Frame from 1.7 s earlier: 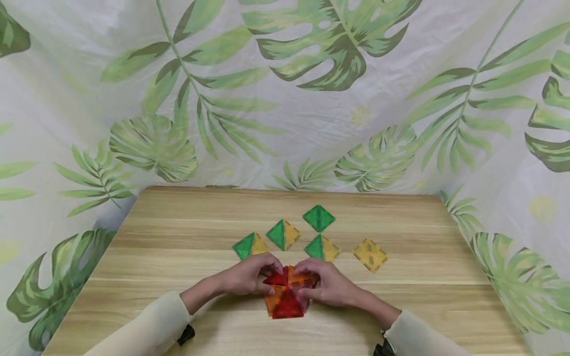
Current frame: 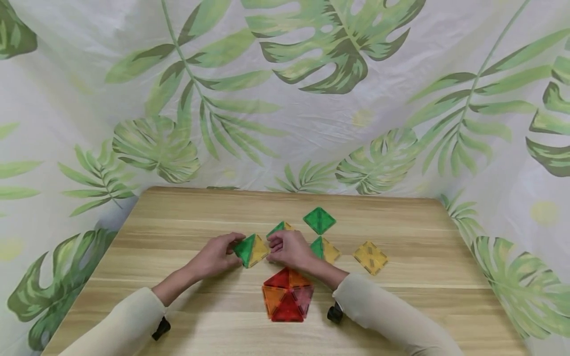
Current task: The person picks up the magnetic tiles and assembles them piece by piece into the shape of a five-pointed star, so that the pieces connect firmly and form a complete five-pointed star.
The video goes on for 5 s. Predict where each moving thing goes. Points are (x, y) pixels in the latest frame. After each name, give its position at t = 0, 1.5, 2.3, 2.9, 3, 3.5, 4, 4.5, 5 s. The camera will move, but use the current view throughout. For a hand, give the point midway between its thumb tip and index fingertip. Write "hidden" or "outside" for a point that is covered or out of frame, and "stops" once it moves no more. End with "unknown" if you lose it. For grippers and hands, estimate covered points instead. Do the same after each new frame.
green and yellow magnetic tile pair: (252, 250) (257, 259) (258, 256) (265, 253) (266, 254) (271, 260) (275, 267) stops
left hand: (234, 248) (238, 252) (241, 251) (246, 250) (246, 252) (252, 260) (256, 267) (254, 274) (256, 257)
right hand: (256, 248) (255, 255) (255, 254) (265, 245) (266, 244) (268, 250) (270, 255) (268, 259) (277, 266)

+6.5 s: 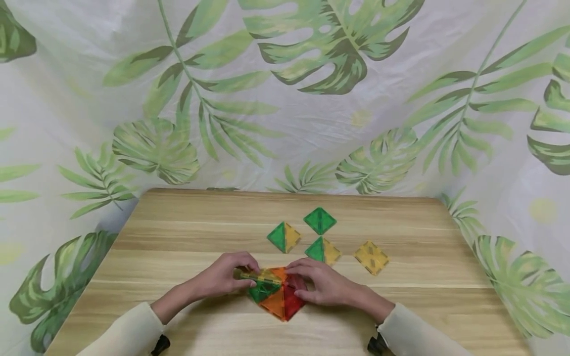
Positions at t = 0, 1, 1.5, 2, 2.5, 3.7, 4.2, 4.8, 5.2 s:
green and yellow magnetic tile pair: (284, 237) (284, 238) (285, 237) (284, 237) (283, 238) (282, 251) (280, 259) (277, 263) (277, 264)
left hand: (249, 277) (258, 232) (264, 233) (266, 233) (265, 233) (264, 246) (263, 253) (260, 259) (263, 246)
right hand: (279, 280) (282, 234) (278, 237) (276, 238) (278, 234) (278, 246) (276, 252) (274, 258) (275, 273)

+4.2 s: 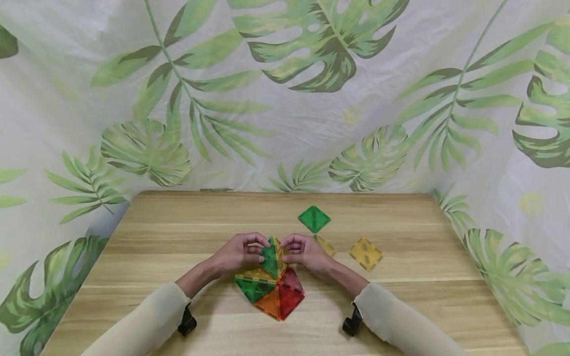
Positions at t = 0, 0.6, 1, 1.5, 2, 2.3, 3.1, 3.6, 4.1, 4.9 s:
red and orange magnetic tile pentagon: (279, 292) (279, 292) (279, 292) (274, 295) (277, 288) (275, 281) stops
green and yellow magnetic tile pair: (255, 285) (255, 285) (255, 285) (252, 288) (255, 294) (258, 297) stops
green and yellow magnetic tile pair: (274, 258) (272, 263) (271, 263) (271, 265) (261, 265) (253, 272) stops
green and yellow magnetic tile pair: (322, 245) (322, 245) (322, 245) (322, 245) (322, 245) (322, 245) (322, 245) (314, 252) stops
left hand: (257, 253) (254, 259) (257, 246) (265, 253) (250, 257) (239, 263) (252, 247) (279, 237) (293, 242) (296, 245)
right hand: (271, 252) (268, 258) (270, 272) (268, 286) (269, 279) (268, 272) (287, 254) (309, 245) (312, 248) (306, 253)

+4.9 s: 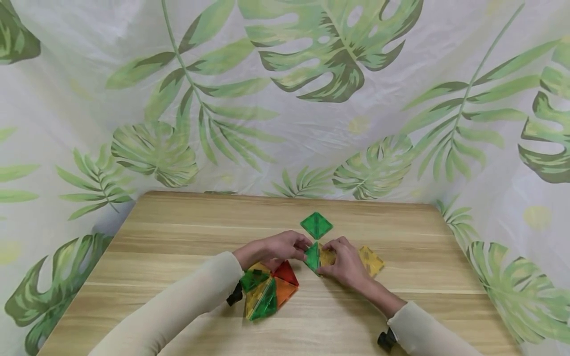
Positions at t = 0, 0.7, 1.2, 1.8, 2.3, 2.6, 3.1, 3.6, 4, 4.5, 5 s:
red and orange magnetic tile pentagon: (276, 283) (276, 283) (276, 283) (276, 283) (276, 283) (276, 283) (276, 283) (276, 283) (283, 272) (287, 272) (290, 272)
green and yellow magnetic tile pair: (262, 300) (262, 300) (262, 300) (262, 300) (262, 300) (262, 300) (262, 300) (262, 300) (261, 303) (283, 306) (308, 292)
green and yellow magnetic tile pair: (255, 277) (255, 277) (255, 277) (255, 277) (255, 277) (255, 277) (255, 277) (255, 277) (250, 277) (258, 288) (277, 296)
green and yellow magnetic tile pair: (319, 258) (319, 259) (315, 251) (292, 248) (276, 249) (272, 252) (272, 256) (270, 255) (273, 257) (269, 261) (269, 271)
left hand: (299, 250) (302, 250) (296, 243) (273, 242) (258, 243) (255, 245) (256, 250) (260, 238) (269, 242) (260, 248) (255, 262)
right hand: (309, 259) (311, 255) (308, 248) (288, 245) (271, 246) (268, 248) (268, 250) (266, 270) (251, 304) (265, 309) (290, 290)

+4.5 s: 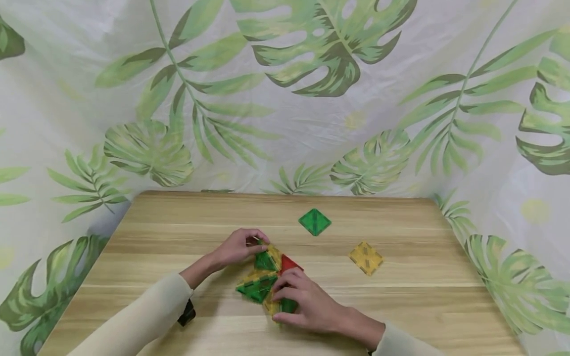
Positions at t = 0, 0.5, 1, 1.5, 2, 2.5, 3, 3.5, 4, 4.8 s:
green and yellow magnetic tile pair: (281, 304) (307, 289) (309, 282) stops
green and yellow magnetic tile pair: (256, 287) (275, 295) (287, 295) stops
green and yellow magnetic tile pair: (267, 259) (267, 270) (270, 276) stops
green magnetic tile pair: (314, 222) (314, 222) (314, 222) (314, 222) (314, 223) (313, 222) (311, 224) (310, 225) (306, 226) (288, 236)
left hand: (258, 246) (253, 260) (255, 267) (267, 237) (279, 222) (288, 222) (288, 221) (288, 221) (286, 221) (269, 236)
right hand: (263, 308) (289, 288) (300, 277) (308, 241) (311, 225) (309, 224) (305, 225) (304, 225) (304, 224) (289, 233)

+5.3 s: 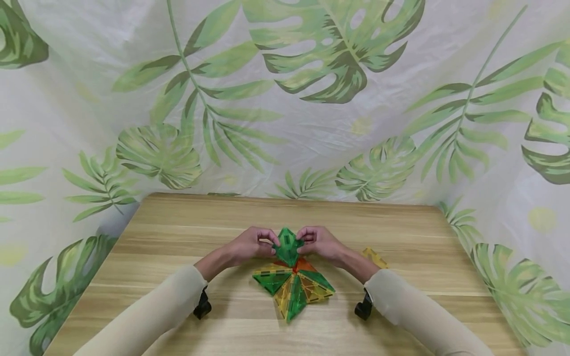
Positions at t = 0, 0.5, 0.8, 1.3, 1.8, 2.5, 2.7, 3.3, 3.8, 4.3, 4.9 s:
yellow magnetic tile pair: (374, 258) (374, 258) (374, 258) (374, 258) (374, 258) (374, 258) (374, 258) (367, 262) (363, 261) (354, 261) (353, 260)
left hand: (267, 249) (264, 252) (264, 255) (260, 250) (276, 236) (322, 238) (330, 238) (337, 252) (337, 258) stops
right hand: (287, 245) (283, 246) (282, 248) (287, 248) (311, 245) (353, 247) (362, 248) (366, 261) (358, 262) (350, 261) (349, 260)

